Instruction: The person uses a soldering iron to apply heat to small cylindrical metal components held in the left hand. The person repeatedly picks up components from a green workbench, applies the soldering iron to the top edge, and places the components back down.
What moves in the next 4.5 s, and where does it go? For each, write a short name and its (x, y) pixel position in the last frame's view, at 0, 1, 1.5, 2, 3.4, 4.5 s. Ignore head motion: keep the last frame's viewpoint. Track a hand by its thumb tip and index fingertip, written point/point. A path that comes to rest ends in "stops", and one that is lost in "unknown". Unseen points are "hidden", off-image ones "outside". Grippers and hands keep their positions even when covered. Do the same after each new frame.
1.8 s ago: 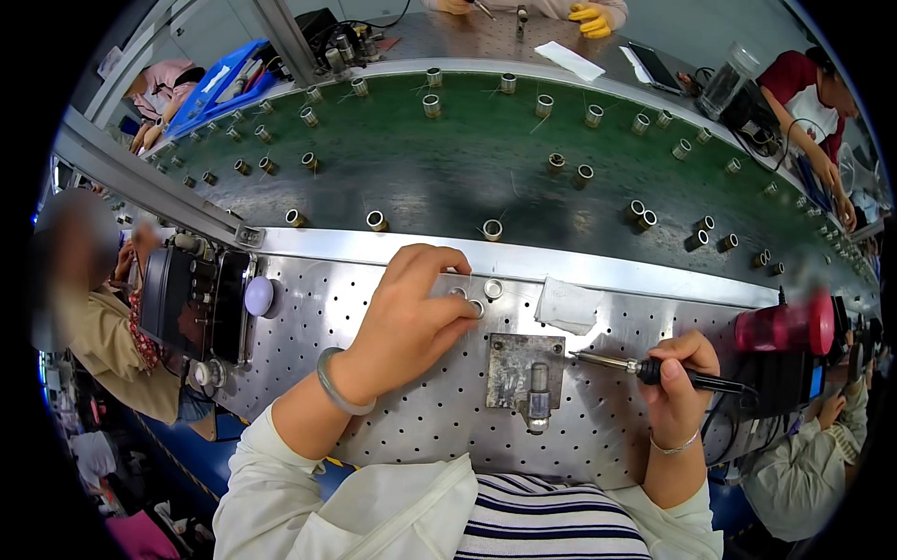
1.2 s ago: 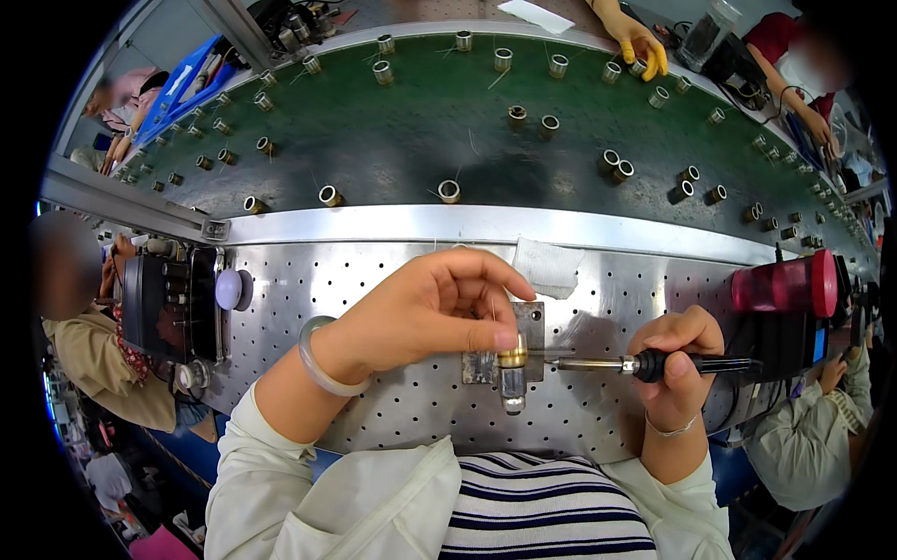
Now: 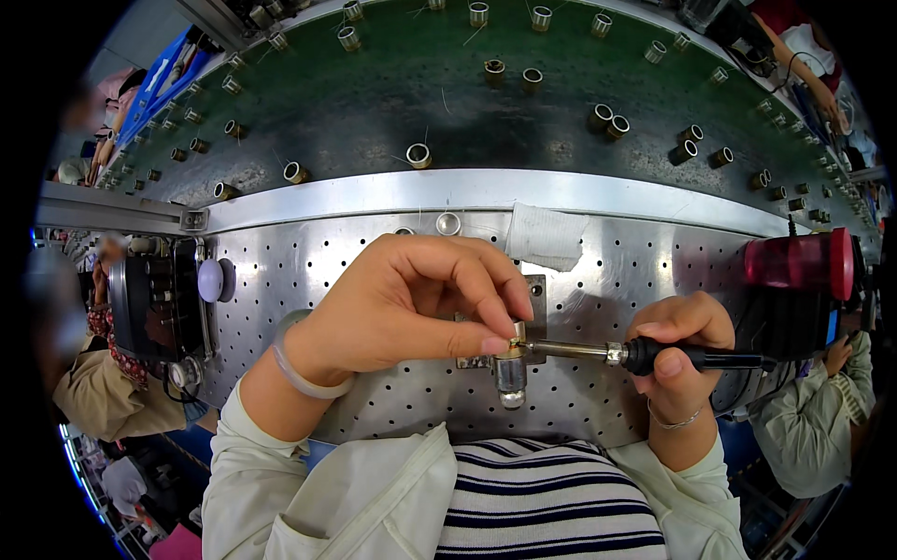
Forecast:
black-handled soldering iron: (642, 356) (644, 351) (648, 348) (660, 345) (660, 335) (663, 334)
small metal cylinder: (512, 336) (515, 326) (520, 326) (527, 321) (534, 316) (537, 304)
left hand: (498, 354)/(502, 333) (494, 337)/(524, 305) (500, 332)/(530, 302) (506, 340)/(538, 299) (517, 327)/(531, 299) (521, 308)/(554, 286)
right hand: (652, 360)/(655, 333) (649, 371)/(655, 331) (649, 368)/(660, 329) (667, 360)/(674, 324) (671, 342)/(674, 313) (666, 352)/(674, 313)

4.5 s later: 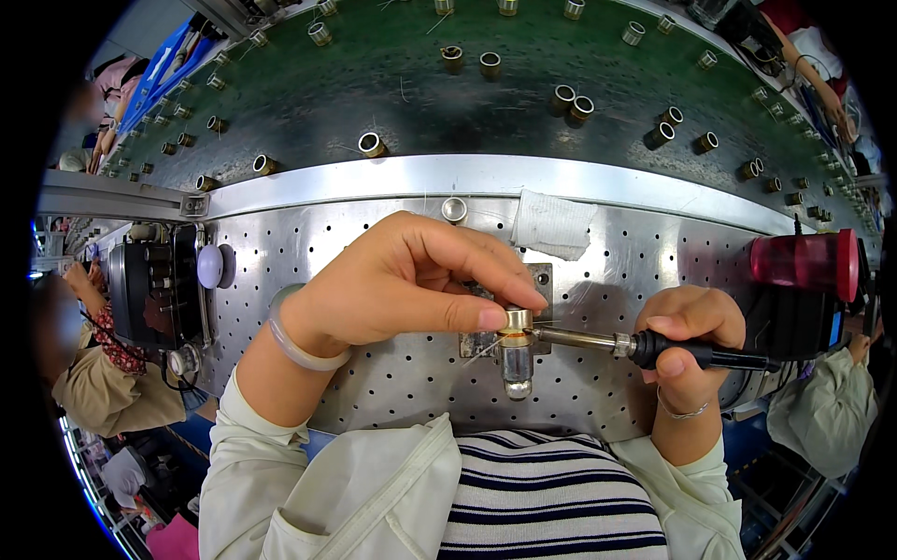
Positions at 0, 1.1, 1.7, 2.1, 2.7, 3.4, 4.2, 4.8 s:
black-handled soldering iron: (648, 350) (680, 322) (652, 316) (654, 316) (649, 336) stops
small metal cylinder: (517, 322) (473, 205) (229, 109) stops
small metal cylinder: hidden hidden (395, 225) (398, 213) (502, 318) (505, 318) (517, 316) (516, 312)
left hand: (501, 322)/(536, 300) (464, 233)/(486, 186) (322, 140)/(320, 118) (390, 224)/(388, 213) (495, 314)/(522, 260) (501, 315)/(537, 258) (497, 337)/(510, 309) (509, 313)/(535, 283)
right hand: (649, 369)/(660, 328) (701, 327)/(695, 302) (672, 315)/(665, 297) (669, 318)/(666, 297) (658, 332)/(660, 314) (661, 333)/(661, 314) (653, 351)/(660, 321) (650, 354)/(655, 317)

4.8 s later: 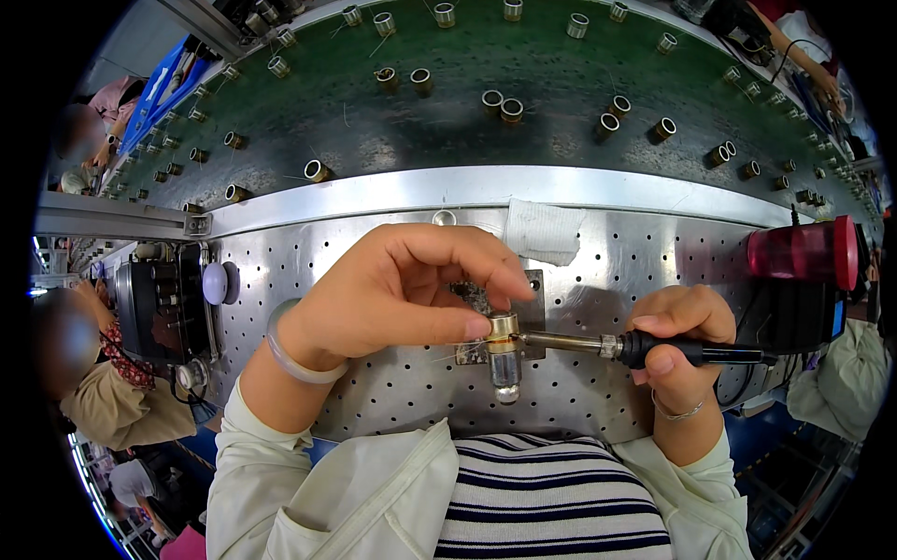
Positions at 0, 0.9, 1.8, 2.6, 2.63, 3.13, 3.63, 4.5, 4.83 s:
black-handled soldering iron: (638, 349) (637, 348) (642, 348) (641, 345) (644, 345) (664, 335) (644, 337) stops
left hand: (495, 331)/(519, 301) (495, 332)/(522, 305) (491, 344)/(527, 299) (496, 346)/(528, 299) (497, 346)/(528, 300) (492, 320)/(527, 275) (491, 330)/(525, 300) (496, 351)/(509, 326) (492, 351)/(510, 324)
right hand: (640, 365)/(646, 328) (641, 367)/(649, 325) (641, 367)/(654, 329) (642, 364)/(655, 326) (646, 361)/(658, 324) (675, 342)/(678, 313) (656, 342)/(662, 317) stops

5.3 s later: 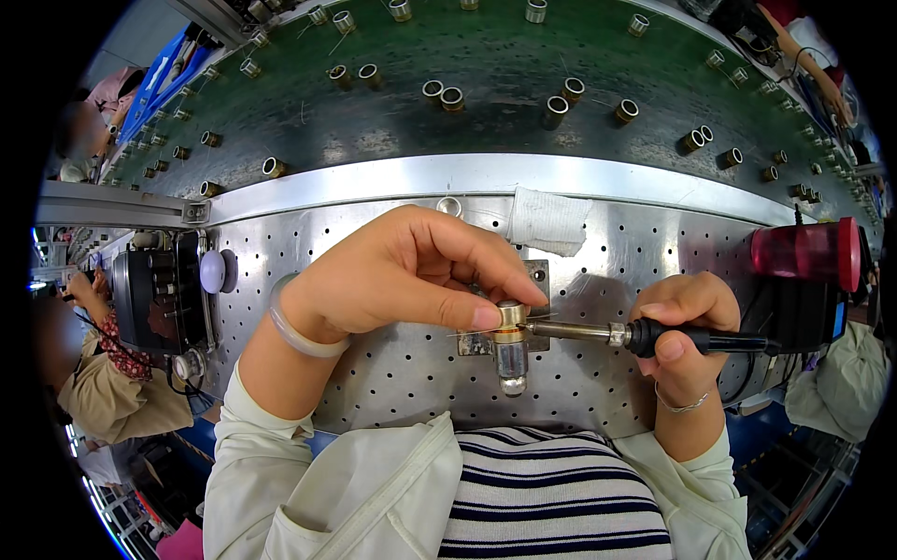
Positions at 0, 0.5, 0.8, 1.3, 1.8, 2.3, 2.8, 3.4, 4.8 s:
black-handled soldering iron: (643, 336) (644, 340) (645, 339) (649, 337) (663, 325) (660, 320) (655, 305) (644, 310) (635, 317)
small metal cylinder: (512, 318) (512, 318) (515, 317) (514, 314) (506, 312) (214, 114) (191, 132) stops
small metal cylinder: (369, 76) (369, 76) (369, 76) (369, 76) (369, 76) (369, 76) (294, 72) hidden hidden
small metal cylinder: (555, 111) (555, 111) (555, 111) (555, 111) (555, 111) (555, 111) (555, 111) (555, 111) (278, 77)
left hand: (491, 328)/(531, 295) (492, 332)/(530, 294) (498, 336)/(534, 294) (493, 334)/(530, 293) (497, 333)/(533, 288) (248, 119)/(244, 99) (335, 92)/(341, 63) (310, 105)/(320, 63) (285, 99)/(291, 60)
right hand: (651, 348)/(658, 317) (644, 356)/(657, 322) (647, 354)/(658, 320) (653, 355)/(666, 316) (674, 336)/(677, 305) (685, 321)/(677, 296) (674, 301)/(667, 288) (664, 308)/(659, 292) (660, 317)/(650, 297)

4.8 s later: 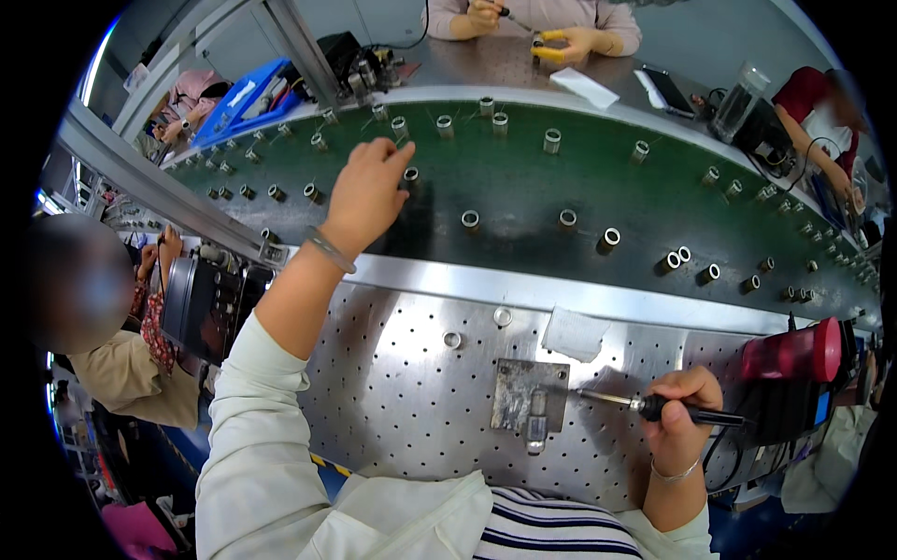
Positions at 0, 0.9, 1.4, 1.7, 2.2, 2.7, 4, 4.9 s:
black-handled soldering iron: (653, 407) (653, 415) (644, 419) (648, 423) (643, 424) (645, 424) (663, 415) (650, 414)
small metal cylinder: (453, 340) (545, 400) (552, 397) (555, 396) (558, 396) (559, 395) (556, 396) (564, 392)
left hand: (405, 191)/(416, 159) (529, 400)/(550, 380) (529, 407)/(556, 384) (539, 409)/(564, 388) (538, 409)/(548, 396) (537, 413)/(546, 397) (535, 397)/(568, 355) (548, 408)/(559, 389)
right hand: (669, 407)/(667, 394) (668, 412)/(666, 401) (653, 418)/(658, 405) (658, 420)/(662, 406) (646, 432)/(656, 410) (643, 440)/(657, 407) (671, 416)/(674, 400) (655, 420)/(664, 400)

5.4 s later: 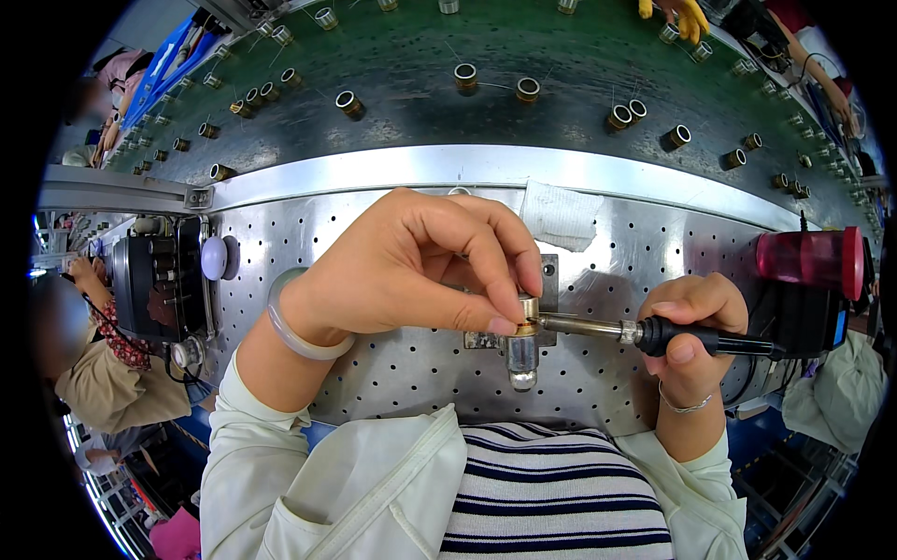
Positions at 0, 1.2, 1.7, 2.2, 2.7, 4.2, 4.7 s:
black-handled soldering iron: (655, 335) (675, 332) (666, 334) (662, 332) (697, 309) (665, 307) (671, 317)
small metal cylinder: hidden (536, 309) (536, 311) (531, 307) (534, 265) (282, 67) (282, 67)
small metal cylinder: (465, 77) (465, 77) (465, 77) (465, 77) (465, 77) (406, 125) (513, 306)
right hand: (658, 355)/(670, 311) (681, 348)/(688, 312) (672, 358)/(676, 317) (666, 347)/(673, 312) (723, 307)/(709, 290) (687, 300)/(676, 290) (696, 305)/(680, 299)

